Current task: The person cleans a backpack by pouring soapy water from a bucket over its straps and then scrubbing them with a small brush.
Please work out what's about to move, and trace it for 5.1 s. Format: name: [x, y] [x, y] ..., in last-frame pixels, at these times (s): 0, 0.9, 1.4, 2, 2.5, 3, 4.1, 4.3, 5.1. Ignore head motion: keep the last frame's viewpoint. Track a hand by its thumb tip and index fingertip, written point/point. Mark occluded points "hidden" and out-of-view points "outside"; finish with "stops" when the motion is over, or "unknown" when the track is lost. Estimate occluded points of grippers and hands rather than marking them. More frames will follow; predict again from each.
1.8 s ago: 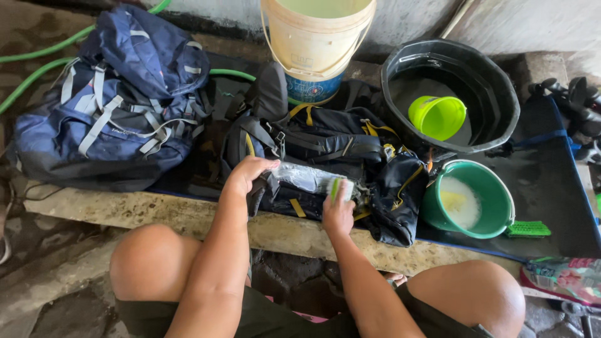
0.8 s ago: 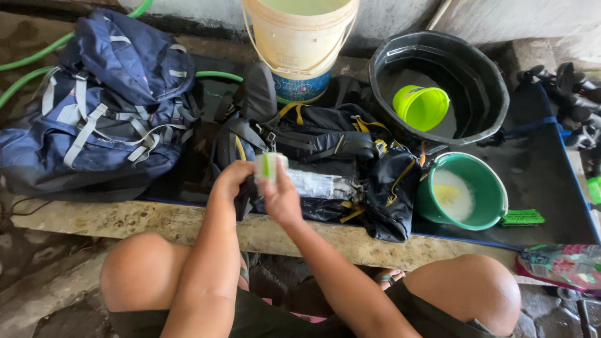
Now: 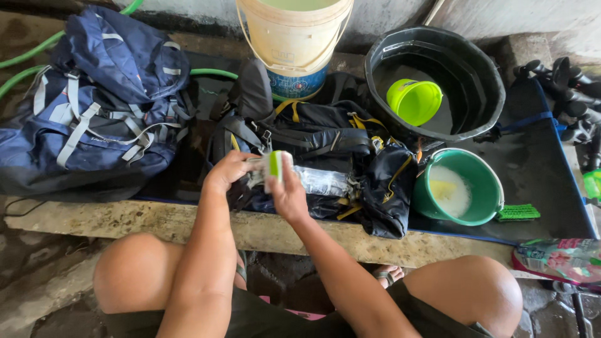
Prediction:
green and white scrub brush: [278, 166] [359, 134] [278, 160] [291, 158] [300, 156] [310, 152] [330, 148] [333, 155] [284, 162]
left hand: [265, 167]/[266, 161] [302, 182]/[300, 168] [286, 167]/[286, 157] [292, 174]/[293, 168] [291, 184]/[295, 164] [289, 158]/[294, 168] [270, 163]/[269, 169] [275, 189]/[275, 171] [294, 185]/[291, 165]
right hand: [267, 177]/[282, 152] [369, 140]/[356, 138] [268, 179]/[274, 150] [285, 177]/[291, 146] [294, 171]/[300, 146] [293, 165]/[313, 145] [316, 160]/[334, 143] [333, 153]/[347, 144] [279, 178]/[290, 150]

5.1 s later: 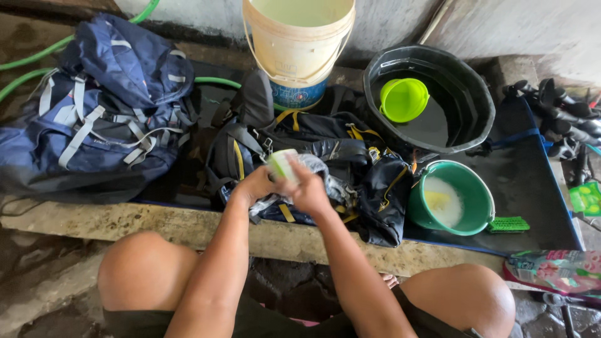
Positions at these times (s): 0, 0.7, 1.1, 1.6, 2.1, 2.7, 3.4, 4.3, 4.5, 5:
green and white scrub brush: [284, 166] [274, 170] [312, 180] [311, 186] [303, 182] [311, 191] [338, 177] [306, 164] [271, 170] [289, 176]
left hand: [293, 189]/[290, 170] [275, 183]/[277, 170] [269, 195]/[273, 176] [269, 197]/[271, 180] [252, 193]/[256, 177] [251, 190]/[255, 179] [265, 214]/[270, 203] [268, 206]/[273, 200] [266, 203]/[270, 197] [269, 208]/[278, 198]
right hand: [278, 182]/[290, 156] [264, 186]/[275, 158] [308, 183]/[320, 175] [299, 196]/[315, 179] [295, 195]/[302, 178] [300, 204]/[317, 193] [326, 183]/[337, 175] [297, 176]/[305, 170] [266, 187]/[265, 166] [279, 186]/[286, 172]

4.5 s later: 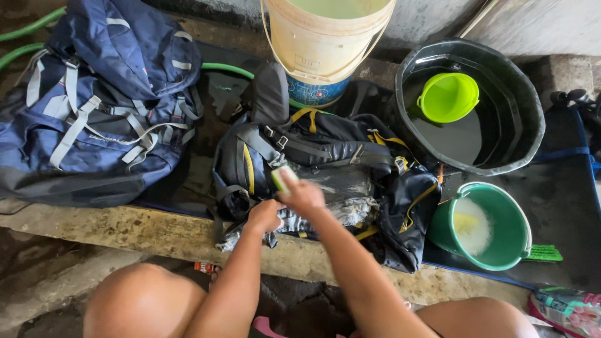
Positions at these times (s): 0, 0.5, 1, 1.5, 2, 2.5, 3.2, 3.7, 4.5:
green and white scrub brush: [285, 179] [304, 189] [374, 203] [377, 206] [341, 205] [338, 207] [333, 206] [308, 207] [369, 214]
left hand: [277, 217]/[282, 208] [281, 224]/[291, 212] [273, 200]/[274, 197] [267, 208]/[268, 205] [281, 224]/[287, 192] [274, 195]/[283, 176] [255, 202]/[267, 178] [251, 198]/[242, 173] [325, 208]/[332, 198]
right hand: [278, 198]/[278, 174] [292, 200]/[301, 182] [359, 209]/[381, 195] [364, 212]/[383, 198] [328, 218]/[341, 209] [324, 218]/[333, 198] [318, 216]/[328, 200] [295, 227]/[304, 200] [369, 212]/[388, 207]

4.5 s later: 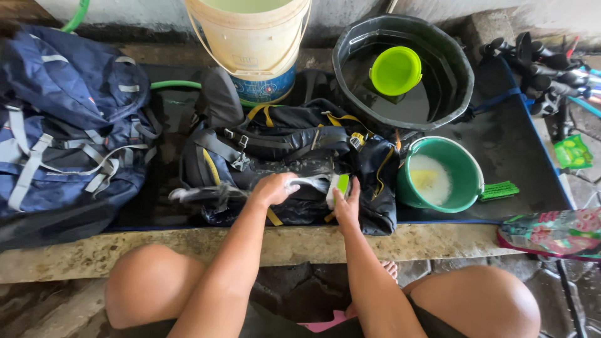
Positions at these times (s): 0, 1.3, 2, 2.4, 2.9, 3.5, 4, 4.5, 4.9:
green and white scrub brush: [339, 188] [320, 182] [279, 182] [305, 176] [330, 181] [287, 184] [304, 172] [339, 153] [276, 174]
left hand: [294, 190]/[300, 180] [300, 208]/[297, 193] [269, 166]/[276, 184] [277, 166]/[280, 178] [298, 190]/[294, 178] [280, 193]/[283, 186] [286, 192]/[284, 190] [279, 210]/[279, 183] [261, 167]/[268, 194]
right hand: [338, 186]/[356, 177] [313, 184]/[332, 169] [264, 198]/[279, 173] [295, 181]/[319, 165] [320, 190]/[325, 176] [280, 201]/[285, 182] [298, 179]/[311, 163] [338, 151]/[352, 141] [263, 187]/[276, 166]

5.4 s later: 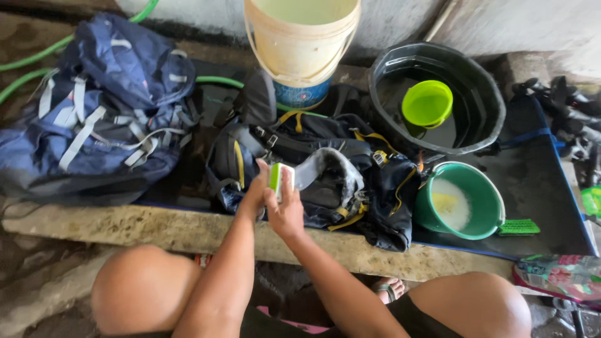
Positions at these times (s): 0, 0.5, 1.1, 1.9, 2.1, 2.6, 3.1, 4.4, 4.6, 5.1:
green and white scrub brush: [281, 179] [278, 181] [289, 172] [313, 171] [316, 159] [291, 180] [294, 172] [272, 178] [320, 174] [319, 177]
left hand: [266, 155]/[283, 180] [259, 160]/[269, 167] [279, 172]/[278, 180] [264, 186]/[261, 187] [239, 168]/[226, 174] [272, 172]/[291, 172] [257, 166]/[287, 162] [256, 160]/[273, 167] [259, 155]/[266, 174] [284, 172]/[275, 166]
right hand: [267, 191]/[284, 169] [263, 198]/[279, 172] [280, 185]/[293, 160] [325, 170]/[312, 171] [322, 159]/[325, 157] [282, 195]/[292, 170] [284, 189]/[296, 167] [262, 197]/[269, 172] [311, 182]/[324, 163] [314, 189]/[317, 173]

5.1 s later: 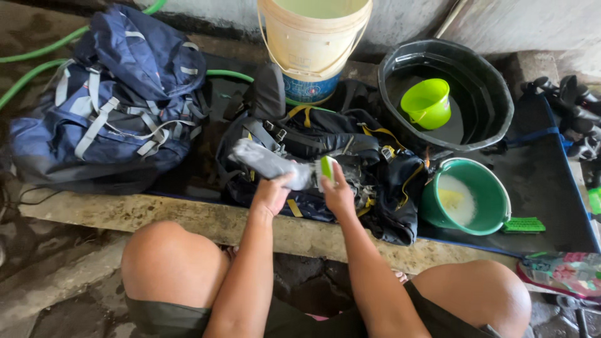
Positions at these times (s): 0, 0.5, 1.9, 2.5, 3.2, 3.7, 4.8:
green and white scrub brush: [326, 172] [306, 160] [362, 190] [283, 155] [314, 168] [295, 164] [293, 165]
left hand: [293, 165]/[284, 160] [295, 181]/[284, 167] [249, 150]/[252, 160] [295, 184]/[298, 175] [285, 167]/[285, 165] [278, 155]/[294, 153] [280, 153]/[281, 167]
right hand: [321, 183]/[325, 168] [303, 173]/[310, 157] [349, 190]/[366, 182] [277, 170]/[286, 144] [310, 172]/[317, 155] [287, 177]/[303, 144] [286, 178]/[303, 150]

